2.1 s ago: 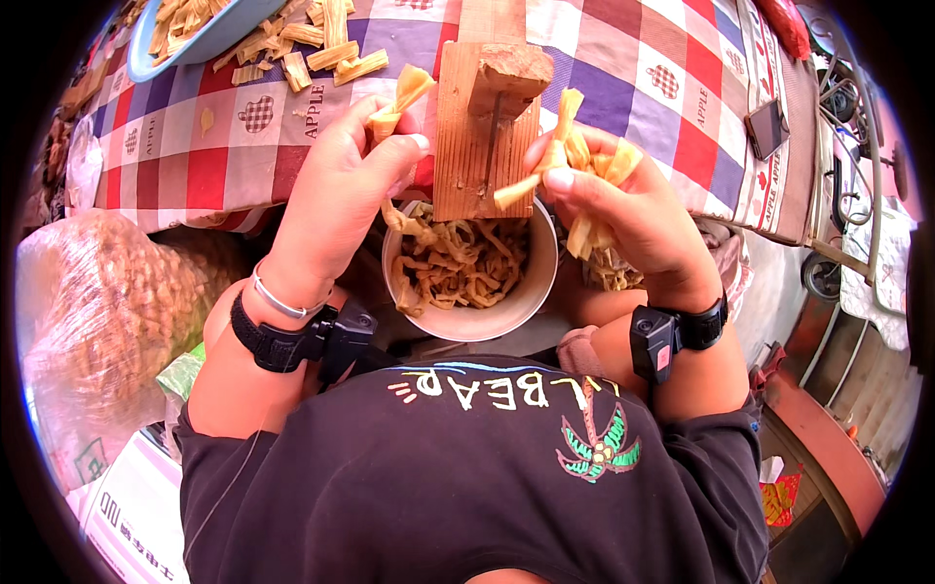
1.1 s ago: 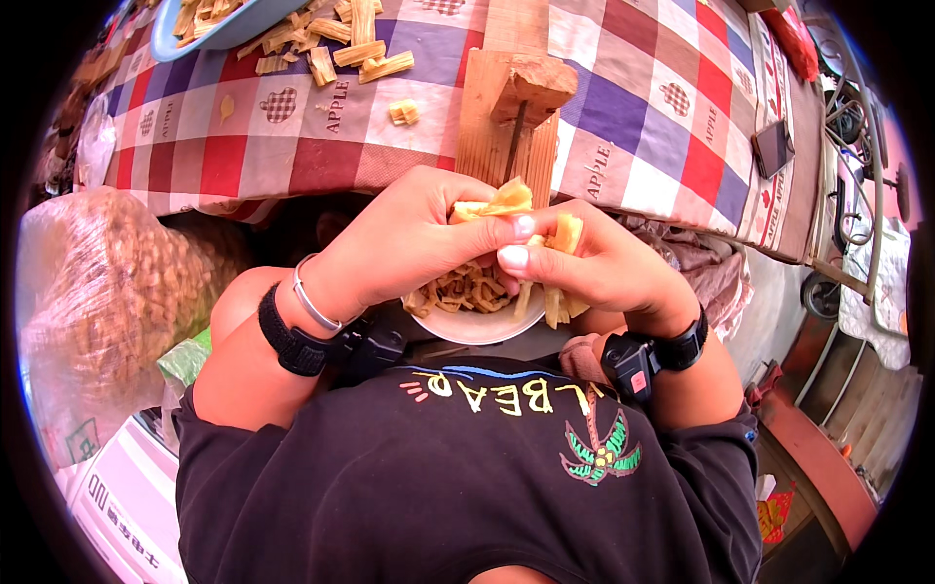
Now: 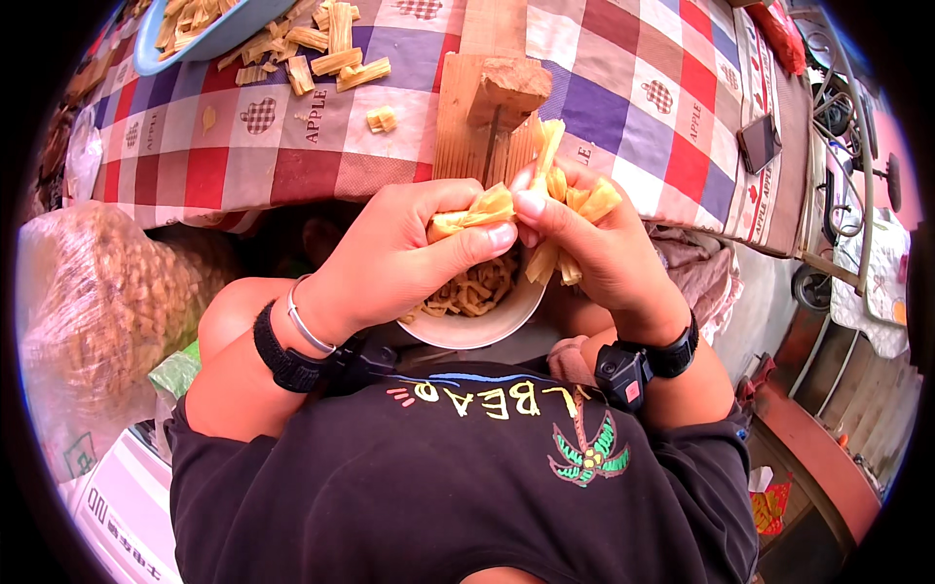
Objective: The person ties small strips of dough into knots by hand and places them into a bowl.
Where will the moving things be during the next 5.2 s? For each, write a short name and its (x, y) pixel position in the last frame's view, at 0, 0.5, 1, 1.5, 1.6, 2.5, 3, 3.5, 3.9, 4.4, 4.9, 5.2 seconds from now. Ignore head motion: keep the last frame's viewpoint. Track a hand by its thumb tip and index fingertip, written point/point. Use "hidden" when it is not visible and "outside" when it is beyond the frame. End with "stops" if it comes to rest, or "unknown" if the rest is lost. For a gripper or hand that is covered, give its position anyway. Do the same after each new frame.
knotted yellow dough strip: (470, 218) (426, 161) (458, 164) (460, 170) (388, 130) (494, 188) (485, 170) (468, 181) (492, 169) (533, 152) (564, 181) (569, 186)
bunch of yellow dough knots: (567, 201) (555, 214) (557, 175) (542, 181) (552, 186) hidden hidden hidden hidden hidden hidden hidden
left hand: (506, 236)/(501, 241) (469, 167)/(465, 182) (484, 175)/(472, 163) (464, 172)/(452, 156) (412, 129)/(399, 102) (468, 193)/(465, 199) (470, 167)/(445, 163) (473, 174)/(476, 181) (481, 175)/(479, 170) (492, 163)/(492, 157) (532, 163)/(520, 138) (529, 211)/(523, 203)
right hand: (521, 195)/(514, 198) (516, 224)/(517, 233) (503, 180)/(517, 190) (504, 178)/(524, 172) (499, 209)/(523, 186) (532, 187)/(544, 174) (506, 165)/(517, 151) (521, 175)/(491, 191) (513, 175)/(524, 183) (525, 158)/(524, 138) (573, 179)/(563, 178) (588, 169)/(579, 164)

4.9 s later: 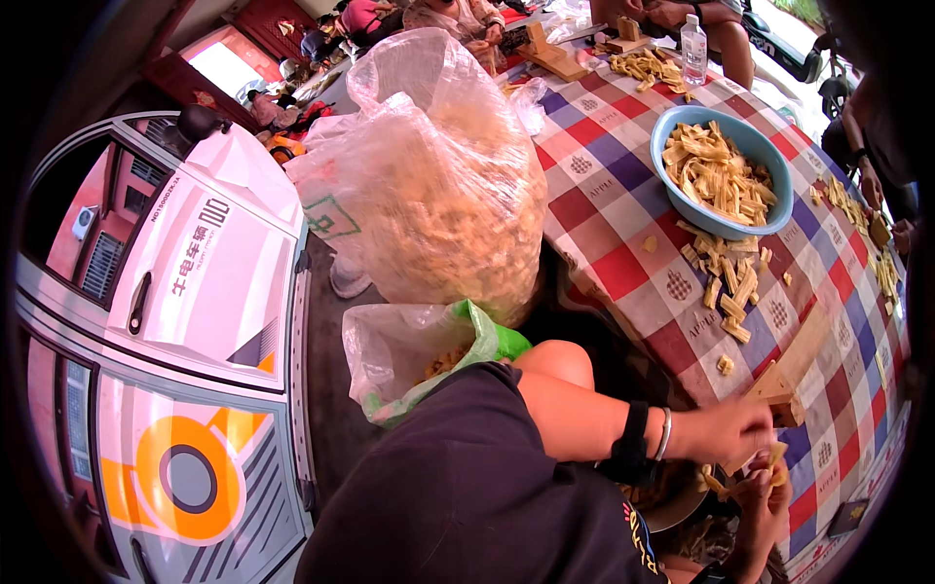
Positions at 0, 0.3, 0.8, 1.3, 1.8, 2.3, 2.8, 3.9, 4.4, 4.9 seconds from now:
knotted yellow dough strip: (763, 464) (762, 468) (740, 436) (735, 410) (733, 453) (738, 432) (741, 454) (745, 445) (746, 447) (734, 462)
bunch of yellow dough knots: hidden hidden (769, 451) (761, 447) (759, 460) (766, 452) (765, 467) (763, 473) (766, 467) (740, 489)
left hand: (763, 445)/(765, 430) (748, 465)/(743, 461) (736, 432)/(727, 428) (731, 421)/(728, 414) (735, 454)/(730, 448) (731, 426)/(723, 414) (734, 457)/(756, 439) (734, 451)/(741, 440) (734, 448)/(739, 441) (739, 461)/(736, 459)
right hand: (766, 466)/(760, 463) (772, 467)/(769, 462) (754, 444)/(751, 447) (750, 441)/(751, 439) (741, 454)/(742, 443) (748, 444)/(749, 441) (742, 457)/(745, 442) (743, 462)/(745, 447) (759, 458)/(746, 442) (717, 485)/(709, 478)

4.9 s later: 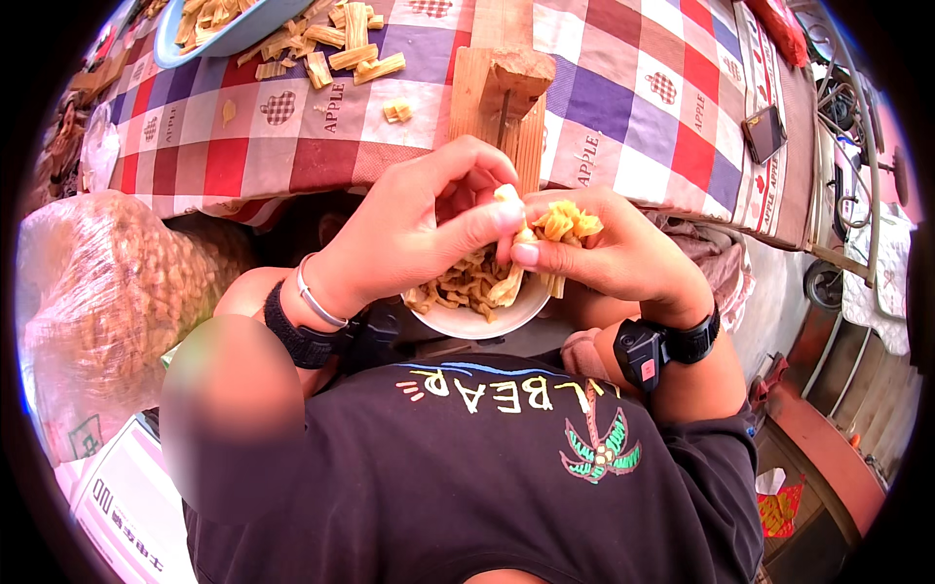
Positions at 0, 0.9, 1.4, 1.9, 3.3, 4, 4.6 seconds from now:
long knotted yellow dough strip: hidden (424, 293) (421, 288) (508, 331) (474, 144) (510, 145) (486, 154)
left hand: (510, 202)/(512, 197) (418, 272)/(409, 279) (410, 276)/(408, 268) (497, 354)/(484, 341) (436, 160)/(472, 134) (481, 151)/(463, 153) (482, 149)/(452, 148)
right hand: (514, 256)/(501, 249) (546, 316)/(509, 275) (528, 336)/(505, 293) (512, 359)/(491, 309) (530, 173)/(561, 182) (536, 143)/(541, 147) (527, 157)/(531, 139)

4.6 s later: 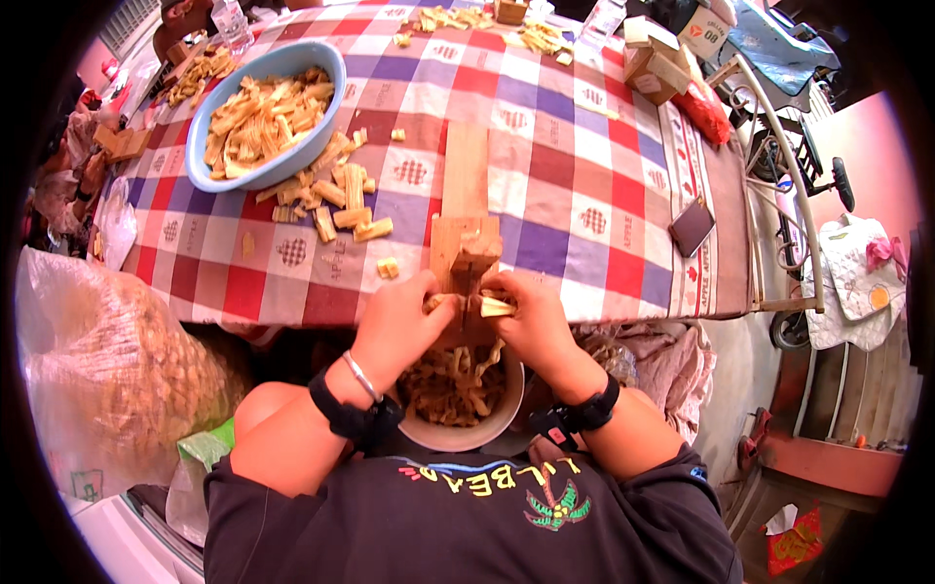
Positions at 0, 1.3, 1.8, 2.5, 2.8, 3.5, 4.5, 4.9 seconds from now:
long knotted yellow dough strip: (456, 302) (452, 298) (457, 342) (463, 296) (446, 303) (471, 317) (470, 350) (466, 310)
small bunch of yellow dough knots: (497, 307) (500, 292) (505, 320) (528, 287) (504, 297) (527, 342) (521, 355) (508, 313)
left hand: (453, 299)/(430, 298) (445, 302)/(428, 305) (475, 339)/(473, 301) (438, 303)/(428, 302) (441, 297)/(436, 286) (456, 335)/(455, 309) (460, 336)/(444, 367) (454, 313)/(452, 311)
right hand: (487, 302)/(490, 287) (482, 296)/(485, 293) (468, 336)/(472, 327) (487, 293)/(492, 291) (481, 297)/(489, 289) (476, 344)/(469, 332) (481, 360)/(483, 374) (476, 311)/(490, 323)

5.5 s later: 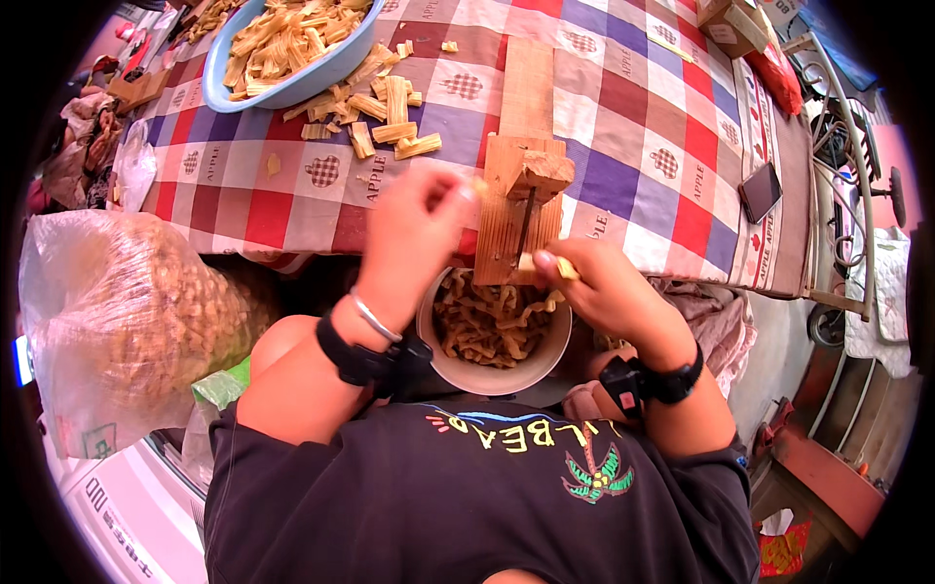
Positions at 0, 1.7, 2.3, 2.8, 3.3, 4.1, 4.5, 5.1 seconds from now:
long knotted yellow dough strip: (538, 264) (509, 230) (538, 240) (522, 230) (487, 242) (505, 270) (498, 250) (506, 237)
left hand: (462, 194)/(458, 182) (483, 234)/(490, 249) (512, 258)/(496, 262) (509, 231)/(485, 225) (515, 250)/(505, 269) (530, 289)/(526, 308) (510, 260)/(501, 277) (498, 247)/(486, 242)
right hand: (536, 260)/(545, 273) (560, 222)/(556, 232) (564, 228)/(559, 229) (550, 229)/(555, 222) (541, 330)/(538, 316) (513, 323)/(505, 332) (526, 291)/(532, 310) (540, 246)/(539, 237)

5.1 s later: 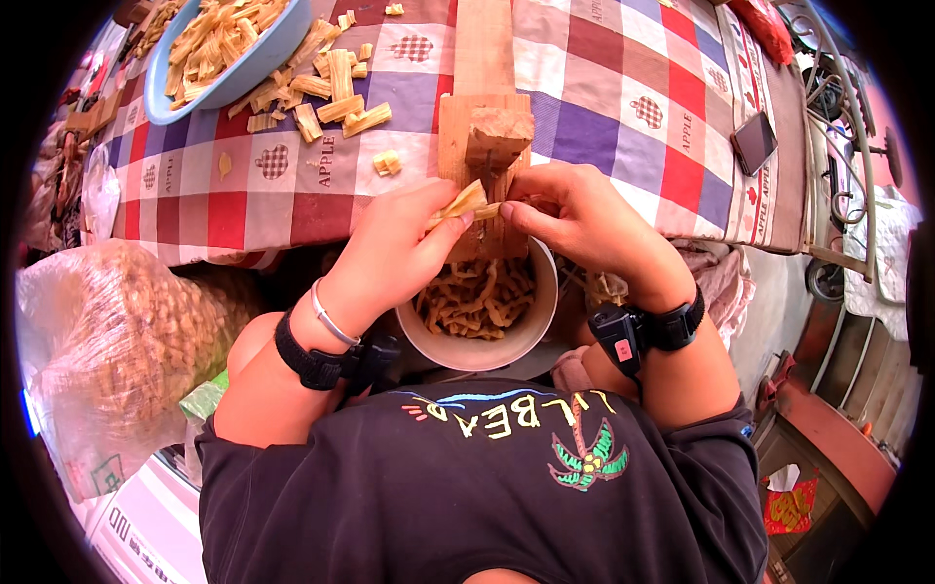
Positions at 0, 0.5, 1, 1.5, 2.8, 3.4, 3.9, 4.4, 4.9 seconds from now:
long knotted yellow dough strip: (470, 207) (340, 148) (480, 266) (498, 218) (490, 205) (520, 201) (498, 195) (478, 195) (492, 215)
left hand: (462, 220)/(449, 216) (364, 152)/(370, 145) (438, 218)/(495, 206) (462, 234)/(461, 248) (475, 211)/(468, 205) (392, 149)/(387, 129) (463, 207)/(470, 210) (459, 191)/(450, 182) (473, 242)/(477, 210)
right hand: (509, 214)/(509, 204) (548, 201)/(521, 231) (479, 310)/(480, 268) (546, 204)/(541, 203) (509, 206)/(514, 204) (508, 218)/(519, 214) (537, 183)/(534, 183) (513, 188)/(526, 184) (492, 237)/(472, 227)

